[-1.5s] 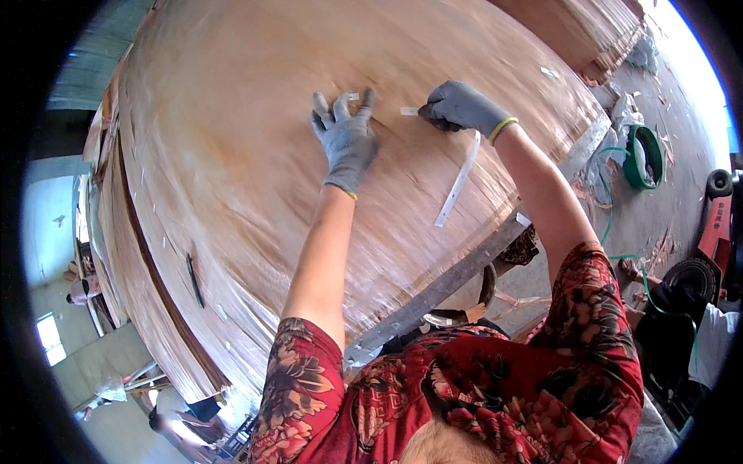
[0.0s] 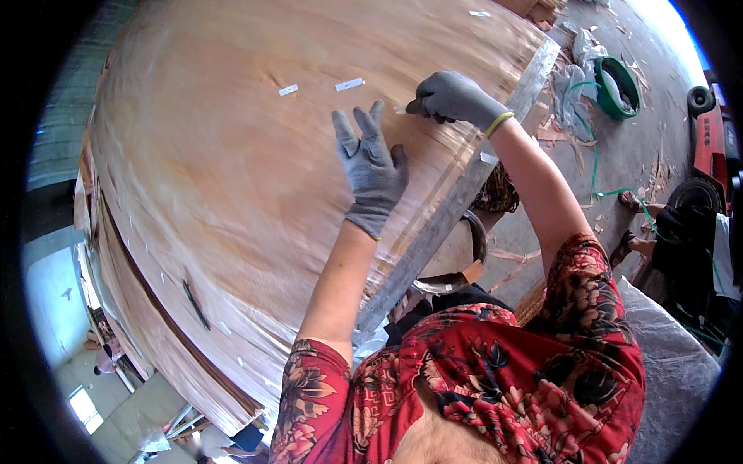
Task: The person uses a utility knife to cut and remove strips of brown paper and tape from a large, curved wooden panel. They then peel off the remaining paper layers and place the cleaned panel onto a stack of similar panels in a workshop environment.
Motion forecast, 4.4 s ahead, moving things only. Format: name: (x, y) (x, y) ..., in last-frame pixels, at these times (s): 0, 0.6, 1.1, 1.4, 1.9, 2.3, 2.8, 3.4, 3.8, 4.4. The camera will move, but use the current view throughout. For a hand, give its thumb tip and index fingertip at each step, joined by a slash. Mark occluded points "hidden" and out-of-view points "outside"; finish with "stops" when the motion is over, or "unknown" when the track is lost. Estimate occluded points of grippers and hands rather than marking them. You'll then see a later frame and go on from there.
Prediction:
white paper tape strip: (402, 109) (419, 102) (449, 159) (442, 195) (357, 325) (297, 367) (251, 343) (262, 373) (241, 334) (237, 321)
left hand: (397, 147)/(360, 109) (412, 78)/(389, 38) (411, 72)/(388, 35) (411, 78)/(389, 42) (335, 348)/(287, 346) (285, 394)/(254, 403) (274, 397)/(246, 405) (263, 401)/(234, 401) (254, 383)/(222, 380) (252, 345)/(228, 335)
right hand: (414, 108)/(431, 111) (422, 108)/(443, 110) (461, 164)/(465, 171) (454, 197)/(457, 209) (357, 329)/(365, 329) (297, 371)/(306, 368) (256, 343)/(262, 344) (265, 377)/(269, 373) (247, 339)/(253, 335) (242, 324)/(249, 321)

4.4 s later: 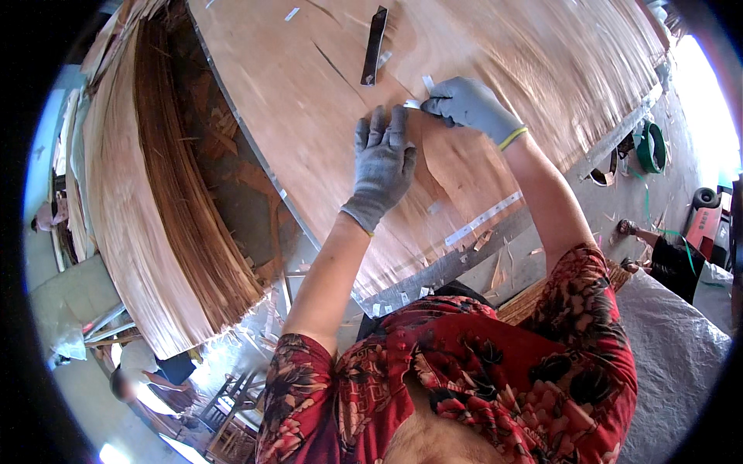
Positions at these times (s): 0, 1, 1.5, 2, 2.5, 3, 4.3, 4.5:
white paper tape strip: (413, 104) (454, 147) (487, 254) (486, 155) (506, 153) (465, 180) (285, 85) (283, 80)
left hand: (411, 149)/(399, 109) (427, 133)/(438, 95) (375, 181)/(368, 132) (396, 161)/(408, 113) (465, 149)/(500, 137) (464, 166)/(491, 160) (282, 83)/(285, 87) (275, 77)/(285, 75)
right hand: (430, 107)/(435, 111) (467, 159)/(468, 162) (491, 264)/(479, 270) (486, 163)/(472, 175) (496, 145)/(489, 165) (455, 189)/(456, 182) (272, 104)/(311, 86) (272, 91)/(279, 95)

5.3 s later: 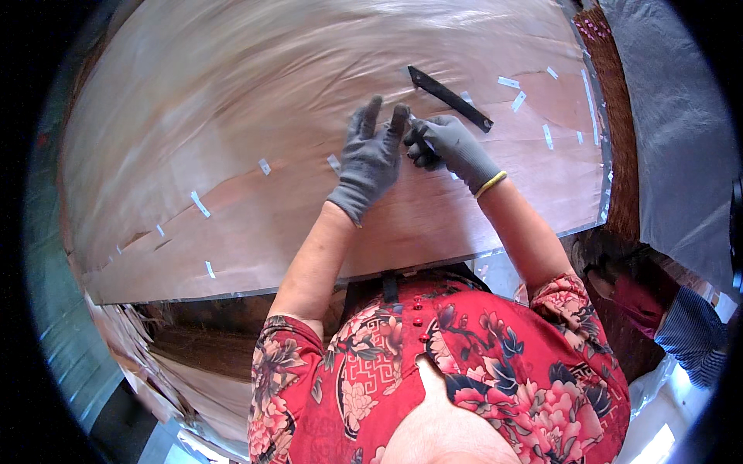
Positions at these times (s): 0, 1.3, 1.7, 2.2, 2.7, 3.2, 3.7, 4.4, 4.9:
white paper tape strip: (411, 118) hidden (456, 190) (391, 157) (374, 140) (356, 123) hidden hidden hidden
black utility knife: (450, 99) (450, 99) (450, 99) (450, 99) (450, 99) (450, 99) (450, 99) (534, 68) (483, 52)
left hand: (394, 141)/(408, 108) (496, 166)/(511, 141) (426, 162)/(438, 124) (373, 183)/(382, 151) (389, 177)/(398, 154) (319, 173)/(300, 137) (346, 156)/(346, 118) (361, 169)/(348, 128) (362, 174)/(352, 141)
right hand: (416, 118)/(413, 141) (509, 160)/(507, 175) (464, 193)/(459, 203) (390, 152)/(411, 170) (396, 180)/(405, 182) (359, 127)/(375, 138) (405, 115)/(421, 109) (513, 56)/(509, 47) (486, 46)/(473, 27)

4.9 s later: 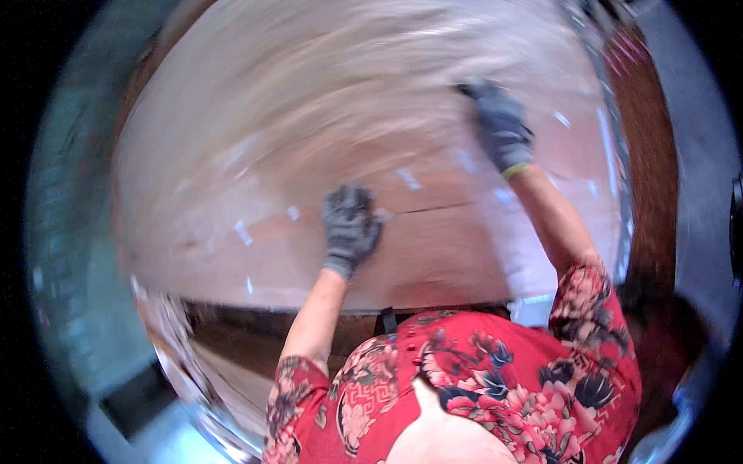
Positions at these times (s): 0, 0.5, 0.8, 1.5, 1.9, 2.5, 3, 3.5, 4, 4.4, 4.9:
black utility knife: (488, 104) (403, 130) (299, 206) (224, 192) (161, 257) (166, 237) (135, 251) (140, 254) (133, 267) (176, 321) (188, 326)
long thin bamboo stick: hidden hidden (232, 390) (232, 390) (232, 390) (232, 390) (232, 390) (232, 390) (232, 390) (232, 390) (226, 366)
left hand: (378, 218)/(368, 189) (386, 253)/(371, 231) (307, 336)/(303, 327) (302, 372)/(299, 370) (308, 372)/(310, 373) (210, 340)/(210, 340) (204, 336)/(205, 336) (158, 304)/(158, 300) (150, 266)/(152, 262) (148, 258)/(150, 255) (157, 278)/(160, 275)
right hand: (494, 96)/(480, 77) (413, 132)/(407, 121) (309, 200)/(309, 190) (232, 190)/(230, 182) (166, 252)/(161, 247) (170, 234)/(165, 228) (137, 248)/(135, 245) (140, 252)/(139, 248) (136, 268)/(136, 264) (176, 321)/(178, 322) (200, 333)/(202, 334)

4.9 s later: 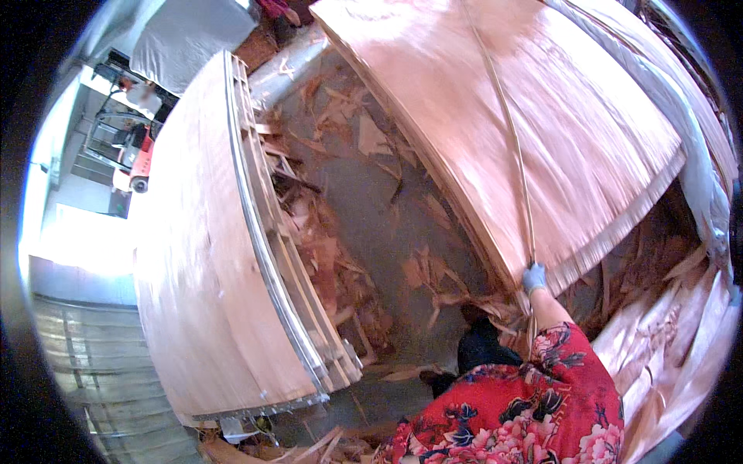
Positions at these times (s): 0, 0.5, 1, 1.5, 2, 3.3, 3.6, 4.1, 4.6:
black utility knife: (496, 277) (516, 266) (525, 327) (425, 323) (291, 364) hidden hidden hidden hidden
large thin wood veneer sheet: (197, 255) (197, 255) (197, 255) (197, 255) (197, 255) (197, 255) (197, 255) (186, 333) (170, 340)
long thin bamboo stick: (517, 151) (502, 133) (504, 158) (353, 177) (279, 257) hidden hidden (267, 276) (278, 358)
left hand: (386, 384)/(383, 377) (409, 367)/(407, 361) (419, 395)/(418, 389) (388, 412)/(389, 408) (341, 419)/(343, 416) (208, 416)/(201, 423) (208, 410)/(206, 415) (191, 401)/(197, 402) (201, 365)/(192, 357)
right hand: (526, 266)/(531, 263) (508, 273)/(507, 265) (527, 313)/(525, 313) (420, 325)/(424, 318) (279, 365)/(289, 368) (300, 410)/(305, 413) (305, 430)/(311, 432) (329, 441)/(333, 439) (280, 420)/(281, 413)

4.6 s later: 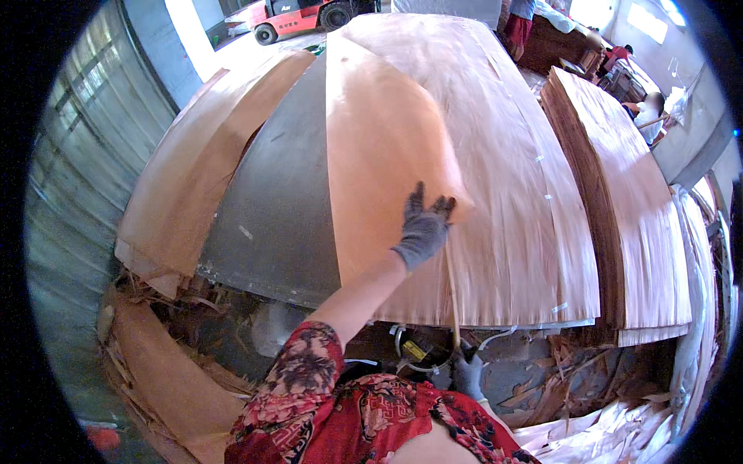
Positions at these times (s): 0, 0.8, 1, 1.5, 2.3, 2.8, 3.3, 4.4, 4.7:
black utility knife: hidden hidden (448, 327) (521, 315) (621, 305) (671, 324) (693, 313) stops
large thin wood veneer sheet: (435, 157) (456, 177) (459, 176) (460, 182) (488, 179) (573, 201) (610, 211) (637, 226) (638, 235)
long thin bamboo stick: (452, 284) (397, 342) (376, 362) (393, 360) (506, 338) (542, 327) hidden hidden hidden
left hand: (444, 220)/(446, 201) (465, 282)/(469, 255) (338, 243)/(337, 226) (292, 330)/(293, 325) (394, 357)/(399, 359) (551, 344)/(548, 333) (597, 302)/(598, 298) (658, 291)/(657, 294) (653, 301)/(646, 300)
right hand: (456, 352)/(458, 342) (445, 340)/(464, 327) (453, 310)/(481, 292) (519, 292)/(514, 292) (624, 280)/(620, 283) (674, 306)/(673, 311) (694, 300)/(693, 304) (698, 306)/(696, 304) (693, 307)/(692, 307)

